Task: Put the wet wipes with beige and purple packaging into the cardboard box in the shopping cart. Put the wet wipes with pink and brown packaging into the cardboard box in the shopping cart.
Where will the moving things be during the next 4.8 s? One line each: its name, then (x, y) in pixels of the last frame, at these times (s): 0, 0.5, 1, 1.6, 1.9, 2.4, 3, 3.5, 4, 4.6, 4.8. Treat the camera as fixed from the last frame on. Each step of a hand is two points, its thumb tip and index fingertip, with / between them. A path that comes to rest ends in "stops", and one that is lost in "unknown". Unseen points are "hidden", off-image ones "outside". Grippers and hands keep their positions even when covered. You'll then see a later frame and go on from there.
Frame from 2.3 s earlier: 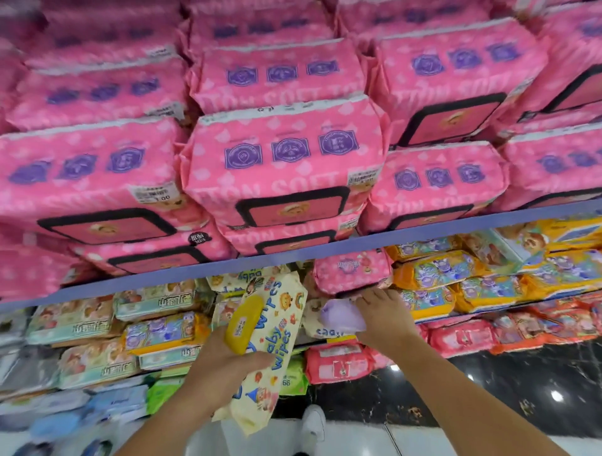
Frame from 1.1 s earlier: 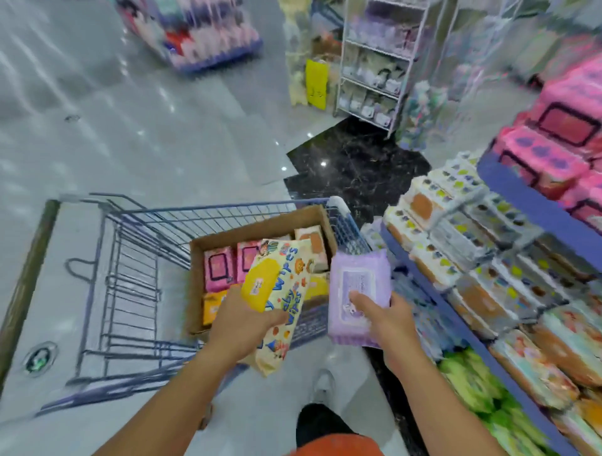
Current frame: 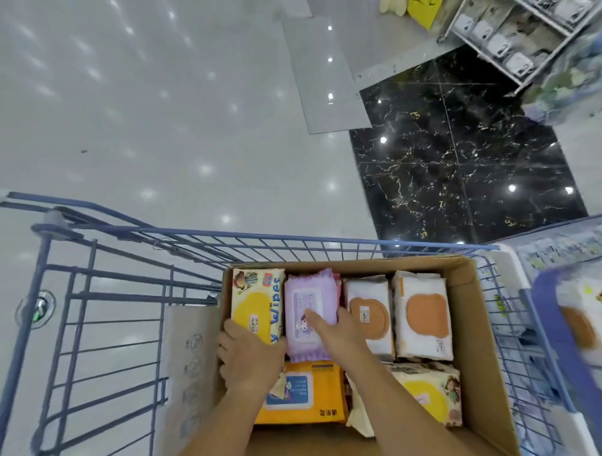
beige baby wipes pack with yellow lid: (257, 315) (255, 303) stops
purple wipes pack: (310, 315) (305, 301) stops
left hand: (287, 337)/(231, 323) (318, 384)/(284, 307) unknown
right hand: (307, 309)/(320, 314) (405, 374)/(412, 352) unknown

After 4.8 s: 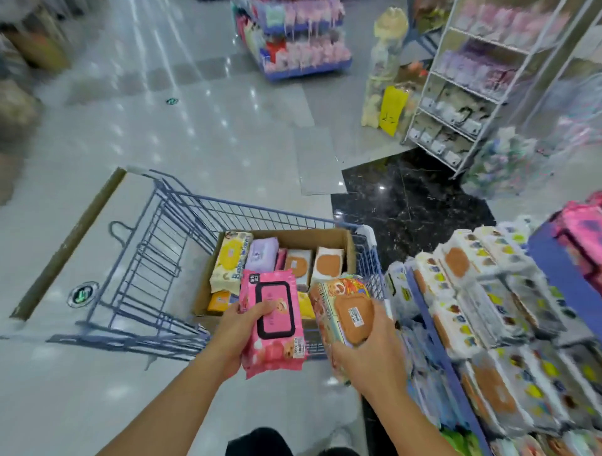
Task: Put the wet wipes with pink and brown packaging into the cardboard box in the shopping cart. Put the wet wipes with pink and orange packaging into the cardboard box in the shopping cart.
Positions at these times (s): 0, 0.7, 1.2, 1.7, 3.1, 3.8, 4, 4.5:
hot pink wipes pack with black-rimmed lid: (273, 320) (294, 257) (296, 251) stops
cartoon wipes pack with brown lid: (344, 317) (328, 248) (329, 244) (330, 252) stops
left hand: (277, 304)/(272, 297) (298, 250)/(296, 248) (293, 242)/(294, 241) (341, 258)/(342, 243) unknown
right hand: (328, 334)/(368, 291) (315, 255)/(346, 246) (320, 252)/(348, 243) (390, 262)/(412, 258) unknown

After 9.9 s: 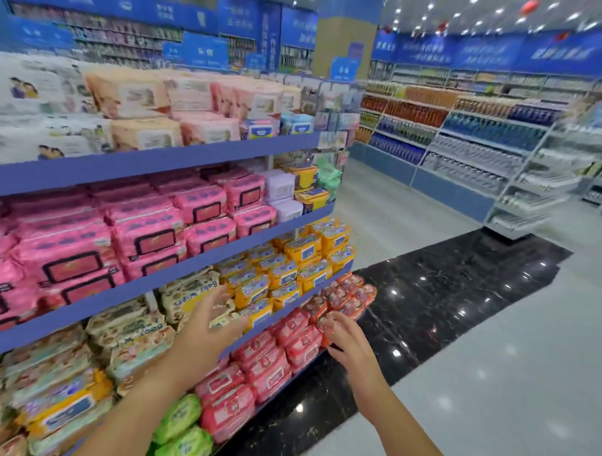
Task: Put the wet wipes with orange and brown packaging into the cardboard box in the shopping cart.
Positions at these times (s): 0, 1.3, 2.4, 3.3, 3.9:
left hand: (245, 313)/(227, 279) (324, 112)/(299, 95) (313, 155)/(220, 122) (420, 311)/(375, 316) (435, 358)/(375, 366)
right hand: (330, 325)/(329, 311) (354, 119)/(341, 117) (317, 126)/(277, 117) (413, 283)/(400, 274) (417, 310)/(399, 300)

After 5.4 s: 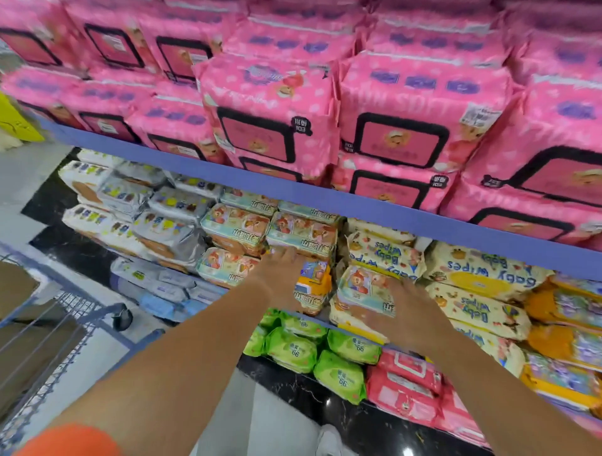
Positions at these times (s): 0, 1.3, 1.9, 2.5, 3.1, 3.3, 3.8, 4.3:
orange wipes pack with blue label: (310, 275) outside outside outside outside outside outside outside
cartoon wipes pack with brown lid: (369, 296) (37, 358) outside outside outside outside outside outside
left hand: (299, 305)/(300, 255) outside outside outside outside outside outside outside
right hand: (363, 313)/(385, 278) (50, 366)/(87, 317) outside outside outside outside outside outside

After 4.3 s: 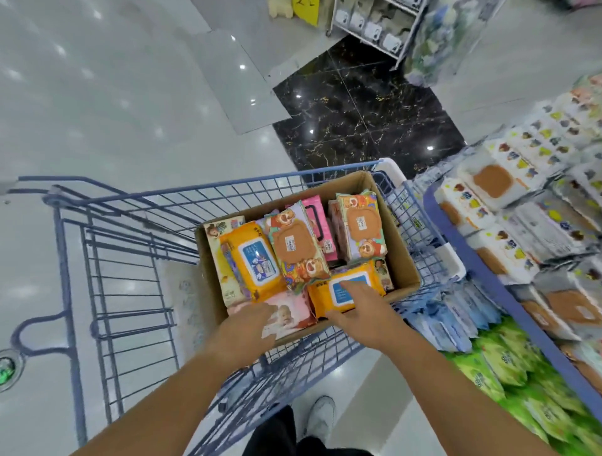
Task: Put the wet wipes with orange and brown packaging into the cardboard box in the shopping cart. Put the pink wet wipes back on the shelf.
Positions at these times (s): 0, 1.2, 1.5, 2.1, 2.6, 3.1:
pale pink wipes pack with baby picture: (277, 315) (286, 333) (289, 331) (276, 314) (473, 212) hidden
orange wipes pack with blue label: (346, 290) (354, 302) (356, 301) (408, 296) outside hidden
left hand: (276, 327)/(276, 297) (275, 342)/(259, 325) (294, 341)/(281, 336) (283, 349)/(259, 297) (458, 228)/(476, 215) unknown
right hand: (328, 308)/(339, 277) (365, 307)/(350, 274) (363, 307)/(363, 276) (429, 316)/(427, 283) outside unknown

